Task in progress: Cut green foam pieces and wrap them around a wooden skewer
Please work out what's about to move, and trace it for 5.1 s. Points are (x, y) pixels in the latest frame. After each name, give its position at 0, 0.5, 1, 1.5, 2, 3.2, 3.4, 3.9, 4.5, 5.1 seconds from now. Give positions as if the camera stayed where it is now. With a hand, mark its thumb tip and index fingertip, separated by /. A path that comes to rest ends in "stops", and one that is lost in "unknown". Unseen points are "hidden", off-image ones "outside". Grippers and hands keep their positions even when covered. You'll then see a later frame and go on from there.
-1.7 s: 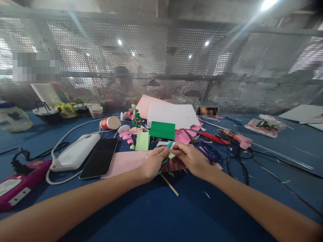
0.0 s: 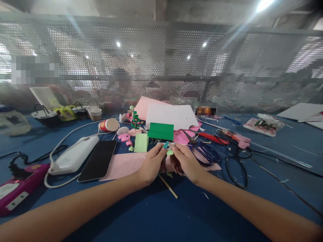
left hand: (169, 147)/(169, 151) (167, 148)/(165, 158) (166, 148)/(162, 158) (166, 148)/(165, 158) (166, 148)/(164, 157) (168, 148)/(166, 158) (168, 148)/(166, 158) (168, 148)/(168, 156) (165, 149)/(165, 158) (163, 148)/(163, 157)

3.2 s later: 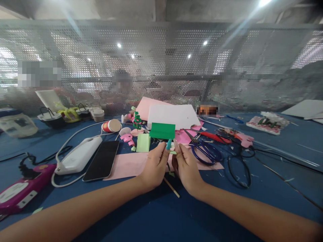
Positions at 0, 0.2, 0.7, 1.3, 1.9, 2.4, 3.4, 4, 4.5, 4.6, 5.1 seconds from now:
thin stem with light green foam leaves: (172, 151) (172, 151) (172, 151) (170, 153) (168, 151) (169, 151) (169, 153) (169, 154) (167, 154) (167, 157) (168, 158)
left hand: (170, 148)/(168, 157) (170, 148)/(168, 157) (170, 148)/(170, 156) (167, 149)/(167, 157) (164, 148)/(165, 156) (167, 146)/(167, 153) (166, 147)/(167, 154) (166, 148)/(169, 154) (163, 150)/(164, 158) (162, 153)/(163, 161) (162, 154)/(165, 160)
right hand: (175, 146)/(173, 155) (176, 146)/(173, 156) (175, 147)/(173, 156) (173, 148)/(173, 159) (176, 148)/(176, 159) (173, 148)/(175, 159) (170, 148)/(169, 156) (171, 148)/(171, 158) (181, 149)/(176, 159) (179, 157)/(177, 165) (172, 154)/(171, 164)

